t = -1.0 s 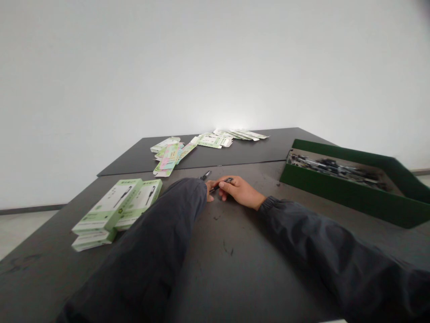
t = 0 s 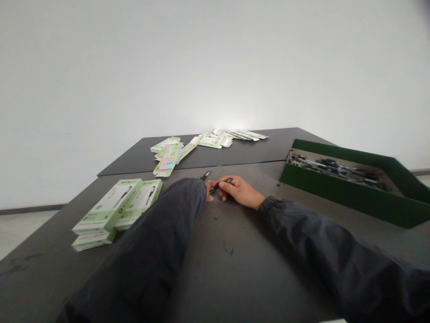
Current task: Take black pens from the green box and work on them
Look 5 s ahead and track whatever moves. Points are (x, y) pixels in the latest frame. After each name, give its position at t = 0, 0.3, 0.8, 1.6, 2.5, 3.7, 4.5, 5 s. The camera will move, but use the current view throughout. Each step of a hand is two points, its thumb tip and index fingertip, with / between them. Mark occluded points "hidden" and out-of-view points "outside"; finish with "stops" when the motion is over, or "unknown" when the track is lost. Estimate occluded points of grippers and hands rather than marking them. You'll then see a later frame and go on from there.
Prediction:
left hand: (212, 199)/(218, 184) (212, 198)/(219, 184) (212, 198)/(219, 185) (213, 199)/(220, 189) (215, 199)/(220, 194) (213, 199)/(219, 192) (213, 198)/(220, 190) (215, 200)/(221, 195)

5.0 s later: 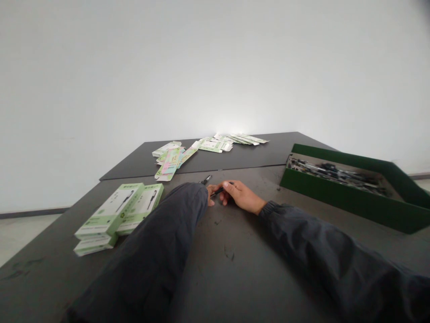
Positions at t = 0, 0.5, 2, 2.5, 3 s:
left hand: (216, 204)/(222, 200) (214, 203)/(221, 198) (212, 204)/(218, 188) stops
right hand: (225, 184)/(216, 191) (225, 184)/(216, 192) (227, 182)/(221, 187) stops

